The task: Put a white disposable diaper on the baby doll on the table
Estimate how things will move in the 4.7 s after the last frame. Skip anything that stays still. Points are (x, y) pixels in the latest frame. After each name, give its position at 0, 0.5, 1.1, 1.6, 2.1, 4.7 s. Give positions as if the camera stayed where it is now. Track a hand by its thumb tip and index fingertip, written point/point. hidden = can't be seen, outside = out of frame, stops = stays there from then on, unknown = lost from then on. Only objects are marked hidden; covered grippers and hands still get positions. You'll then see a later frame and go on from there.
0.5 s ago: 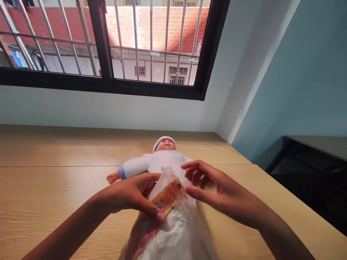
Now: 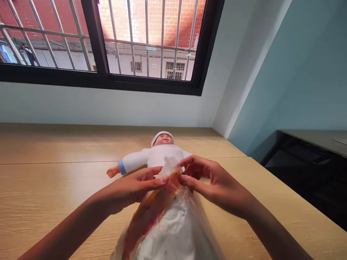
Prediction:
white disposable diaper: (167, 220) (170, 220) (169, 225) (166, 229) (161, 230) (240, 228)
left hand: (168, 179)/(175, 179) (178, 184)/(180, 173) (177, 179)/(176, 189) (177, 182)/(175, 190) (175, 180)/(172, 190) (183, 257)/(190, 251)
right hand: (180, 178)/(177, 173) (184, 177)/(178, 165) (181, 185)/(183, 189) (182, 195)/(183, 197) (178, 195)/(184, 193) unknown

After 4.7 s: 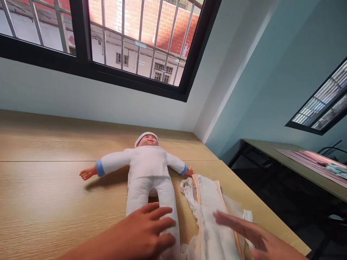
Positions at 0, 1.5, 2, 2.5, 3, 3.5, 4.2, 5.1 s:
baby doll in white outfit: (149, 173) hidden (136, 165) (147, 172) stops
white disposable diaper: (214, 220) hidden (177, 197) (150, 207) (154, 219) stops

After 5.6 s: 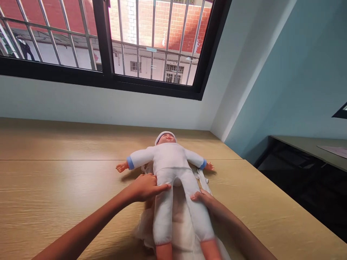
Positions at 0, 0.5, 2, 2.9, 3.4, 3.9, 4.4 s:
baby doll in white outfit: (171, 168) (171, 167) (170, 168) (169, 150) stops
white disposable diaper: (180, 213) (180, 213) (182, 215) (186, 223) (190, 214) (194, 204) (185, 173)
left hand: (168, 189)/(151, 195) (169, 189)/(162, 190) (168, 235)/(170, 239) (188, 215)/(186, 222) (179, 214)/(179, 215) (174, 199)/(179, 199) (175, 168)/(177, 174)
right hand: (192, 196)/(184, 192) (190, 196)/(181, 189) (198, 213)/(191, 182) (194, 216)/(186, 214) (200, 208)/(192, 212) (199, 194)/(198, 186) (197, 169)/(197, 169)

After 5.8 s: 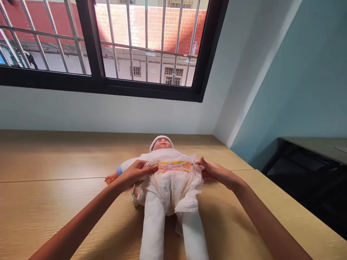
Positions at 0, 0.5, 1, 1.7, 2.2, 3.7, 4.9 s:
white disposable diaper: (171, 184) (170, 182) (170, 184) (171, 184) (171, 184) (177, 198) (173, 198)
right hand: (198, 158)/(189, 168) (183, 164)/(179, 166) (182, 164)/(180, 169) (187, 167)/(189, 168) (185, 175)/(184, 172) unknown

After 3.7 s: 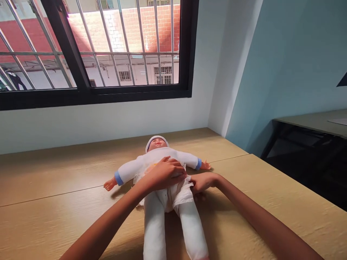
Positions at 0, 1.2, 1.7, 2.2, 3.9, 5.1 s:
white disposable diaper: (171, 194) (169, 195) (170, 197) (169, 197) (168, 194) (151, 179)
left hand: (185, 177)/(189, 181) (187, 179)/(184, 186) (187, 177)/(185, 187) unknown

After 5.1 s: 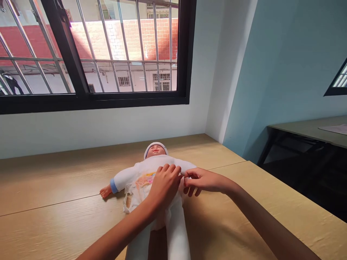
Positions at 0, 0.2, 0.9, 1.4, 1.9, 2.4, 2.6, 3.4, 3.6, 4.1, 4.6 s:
white disposable diaper: (147, 189) (154, 192) (156, 193) stops
left hand: (178, 180)/(180, 183) (185, 199)/(187, 192) (194, 212)/(190, 200) (195, 209)/(193, 195) (202, 215)/(191, 193) (194, 207)/(191, 193) (194, 205)/(192, 191) (198, 208)/(193, 194) (196, 204)/(193, 192) (200, 206)/(197, 194) (198, 207)/(191, 191)
right hand: (185, 186)/(186, 188) (185, 186)/(187, 185) (192, 184)/(194, 187) (192, 185)/(195, 187) stops

